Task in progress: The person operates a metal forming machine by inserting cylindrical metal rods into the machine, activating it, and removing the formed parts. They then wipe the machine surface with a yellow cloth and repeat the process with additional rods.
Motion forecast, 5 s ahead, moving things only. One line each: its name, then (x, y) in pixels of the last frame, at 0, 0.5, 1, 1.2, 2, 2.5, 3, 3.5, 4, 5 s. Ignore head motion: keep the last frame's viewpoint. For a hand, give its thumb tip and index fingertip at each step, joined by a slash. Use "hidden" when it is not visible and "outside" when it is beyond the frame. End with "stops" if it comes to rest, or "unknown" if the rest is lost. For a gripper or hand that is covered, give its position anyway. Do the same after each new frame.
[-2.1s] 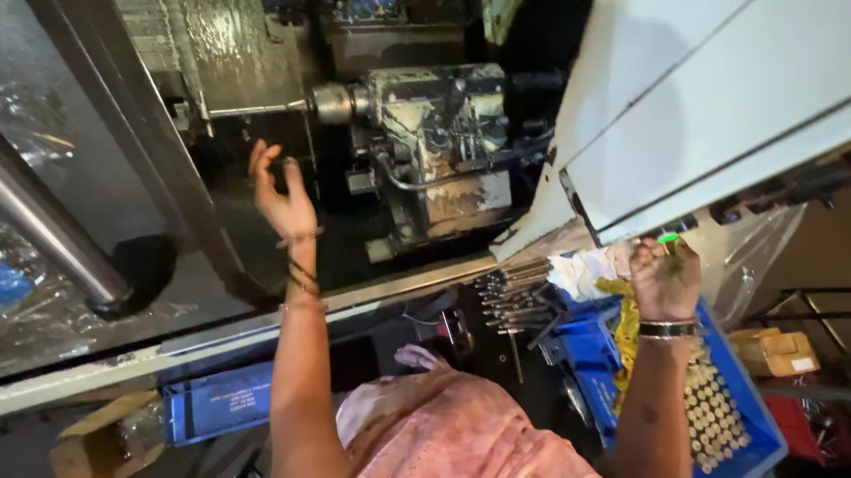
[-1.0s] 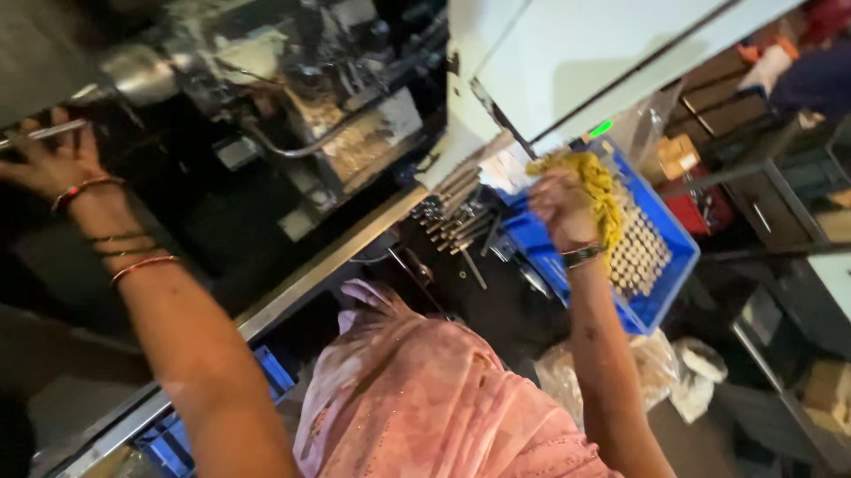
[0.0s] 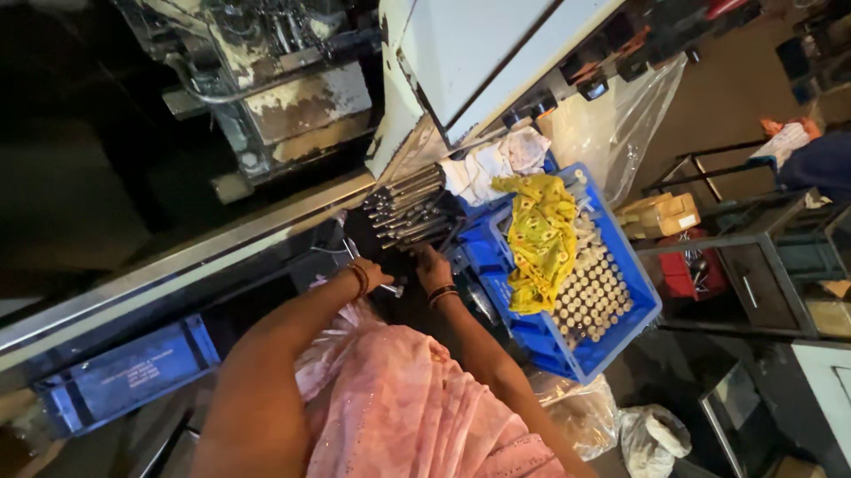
machined steel rod: (388, 287) (416, 257) (397, 255) stops
steel rod with drive clamp: (418, 252) (432, 258) (195, 168) (25, 110) outside outside outside outside outside outside
small metal drive clamp: (400, 288) (412, 275) (425, 261) stops
left hand: (383, 280)/(398, 281) (419, 268)/(428, 248) (221, 152)/(244, 152) (94, 83)/(82, 80) outside outside outside outside outside outside
right hand: (411, 250)/(409, 233) (435, 243)/(446, 231) (511, 166)/(523, 157) (539, 144)/(532, 133) (567, 122)/(550, 126) (574, 127)/(552, 126) (575, 124)/(557, 132) (575, 123)/(558, 122) (558, 129)/(550, 129) (582, 132)/(553, 129)

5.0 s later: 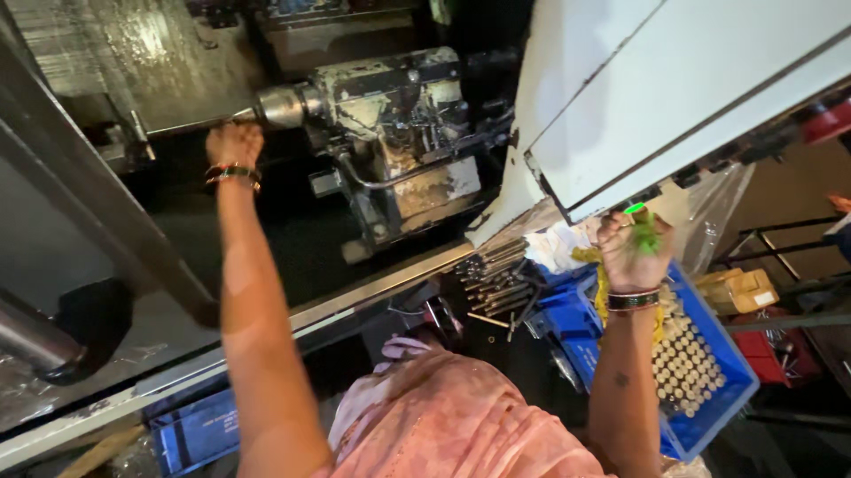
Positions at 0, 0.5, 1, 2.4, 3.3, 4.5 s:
machined steel rod: (488, 320) (488, 320) (488, 320) (538, 322) hidden (587, 369)
small metal drive clamp: (512, 327) (512, 327) (512, 327) (512, 327) (498, 341) (501, 341)
sliding machine door with handle: (66, 259) (66, 259) (101, 251) (346, 230) stops
right hand: (667, 215)/(639, 212) (617, 203)/(620, 197) (491, 296)/(490, 290) (542, 319)/(544, 313) (500, 343)/(503, 336) (521, 317)/(522, 300)

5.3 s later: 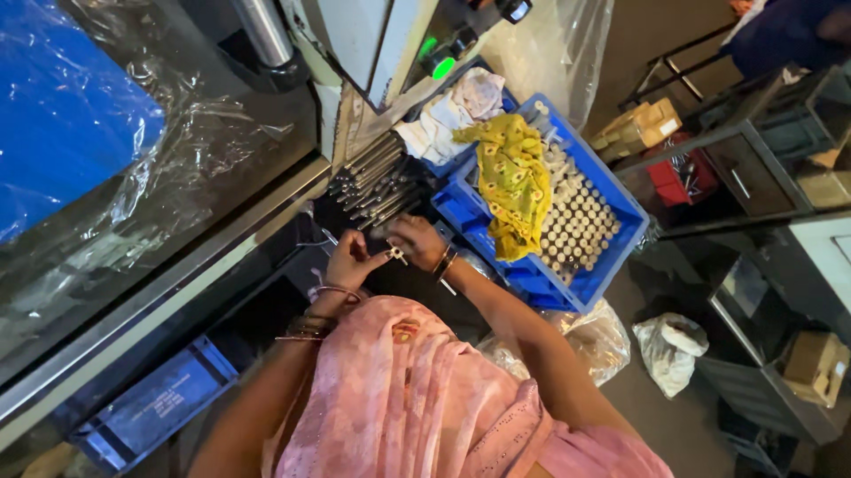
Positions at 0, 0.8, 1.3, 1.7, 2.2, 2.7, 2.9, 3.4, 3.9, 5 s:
machined steel rod: (447, 285) (447, 285) (447, 285) (447, 285) (447, 285) (447, 285) (431, 264) (476, 259) (444, 240) (388, 244)
dull steel rod: (382, 258) hidden hidden hidden hidden (413, 273) stops
dark hex key: (394, 234) (421, 251) (411, 247) (391, 254) hidden hidden hidden hidden hidden hidden
flat metal snap gauge: hidden hidden hidden hidden hidden (440, 238) (440, 238) (440, 238) (437, 234) (394, 249)
left hand: (393, 251)/(369, 242) (354, 208)/(354, 230) (360, 226)/(371, 239) (367, 224)/(377, 239) (362, 222)/(377, 232) (382, 223)/(385, 227) (391, 230)/(396, 231) (402, 244)/(406, 247) (397, 240)/(405, 245) (389, 232)/(402, 234)
right hand: (392, 238)/(380, 225) (426, 251)/(424, 245) (402, 241)/(402, 242) (386, 245)/(393, 246) (405, 242)/(406, 236) (428, 262)/(431, 250) (427, 269)/(429, 249) (452, 264)/(471, 250) (427, 236)/(434, 230) (403, 248)/(400, 220)

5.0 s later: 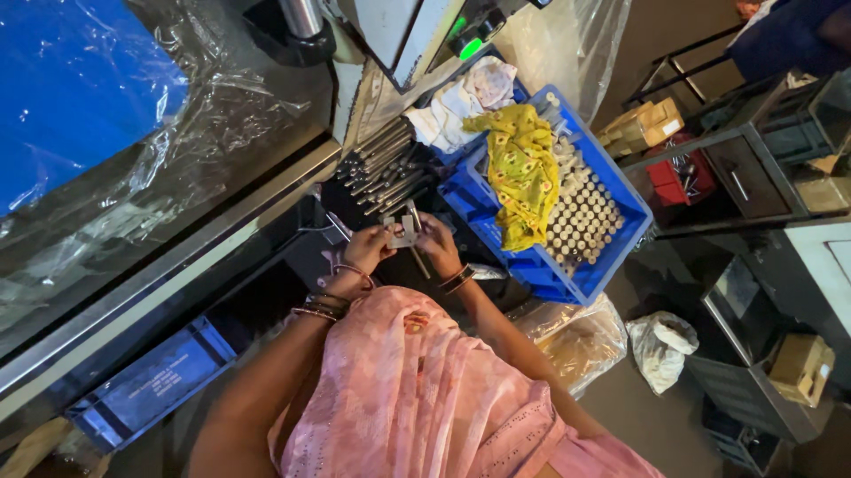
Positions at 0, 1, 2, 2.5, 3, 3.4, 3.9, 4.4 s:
machined steel rod: (415, 218) (408, 240) (447, 205) (435, 227) (424, 233) (424, 208) (422, 222) (421, 221)
flat metal snap gauge: (400, 234) (382, 244) (352, 229) (364, 249) (386, 256) (390, 216) (401, 221) (411, 237)
left hand: (396, 218)/(408, 219) (370, 207)/(381, 228) (344, 190)/(353, 213) (355, 216)/(360, 227) (397, 216)/(405, 237) (386, 211)/(388, 213) (396, 216)/(402, 220) (408, 232)/(408, 226)
right hand: (409, 233)/(407, 206) (391, 245)/(387, 223) (415, 212)/(435, 214) (428, 226)/(432, 218) (408, 238)/(410, 223) (442, 217)/(435, 198) (413, 223)/(414, 200) (413, 215)/(410, 213)

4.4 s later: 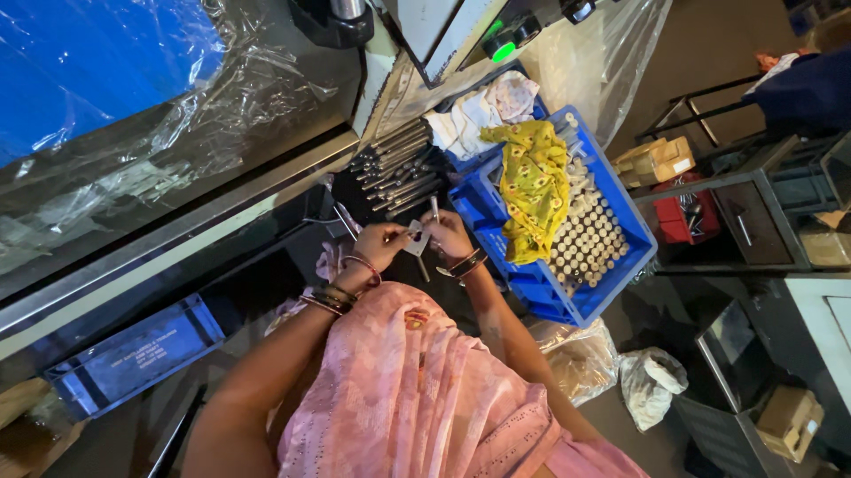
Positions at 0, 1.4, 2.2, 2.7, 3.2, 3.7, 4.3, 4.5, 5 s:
machined steel rod: (435, 212) (411, 226) (466, 202) (447, 222) (439, 203) (424, 208) (419, 215) (409, 220) (458, 210)
flat metal snap gauge: (416, 239) (410, 231) (449, 234) (429, 225) (409, 217) (420, 227) (419, 231) (405, 234) (447, 230)
notched metal gauge plate: hidden hidden (387, 223) (376, 243) (380, 253) (383, 263) (386, 264) (382, 261) (370, 229)
left hand: (414, 233)/(415, 227) (430, 246)/(422, 216) (383, 192)/(397, 204) (378, 195)/(388, 207) (408, 209)/(415, 220) (410, 224)/(416, 234) (409, 222)/(414, 235) (399, 213)/(407, 229) (362, 189)/(388, 200)
right hand: (421, 217)/(418, 215) (398, 231)/(405, 224) (440, 205)/(456, 214) (432, 224)/(442, 220) (425, 207)/(429, 210) (436, 215)/(430, 197) (402, 237)/(418, 202) (400, 243)/(407, 212) (442, 209)/(452, 202)

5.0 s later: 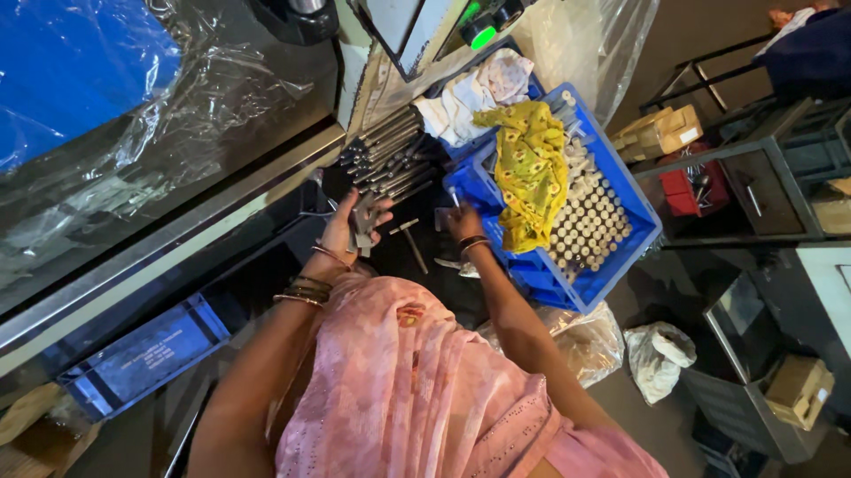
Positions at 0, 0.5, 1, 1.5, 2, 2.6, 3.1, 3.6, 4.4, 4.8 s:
machined steel rod: (453, 198) (447, 196) (414, 182) (395, 204) (393, 207) (431, 198) (412, 235) (492, 252) (623, 282) (602, 273)
flat metal snap gauge: (444, 219) (430, 220) (399, 212) (389, 213) (385, 217) (431, 216) (403, 240) (421, 234) (447, 225) (447, 225)
notched metal gauge plate: (363, 223) (359, 240) (378, 242) (376, 244) (374, 250) (406, 259) (389, 254) (408, 241) (435, 221) (435, 221)
left hand: (352, 183)/(380, 193) (372, 200)/(371, 205) (391, 196)/(399, 204) (381, 195)/(392, 200) (377, 200)/(386, 205) (411, 207)/(423, 225) (411, 210)/(417, 231) (450, 233)/(437, 232) (526, 293)/(543, 285) (521, 252)/(547, 234)
right hand: (437, 198)/(447, 191) (422, 208)/(432, 196) (413, 198)/(408, 194) (413, 212)/(405, 201) (410, 214)/(402, 203) (410, 229)/(428, 206) (403, 256)/(409, 236) (471, 244)/(479, 262) (612, 270)/(621, 265) (595, 264)/(606, 256)

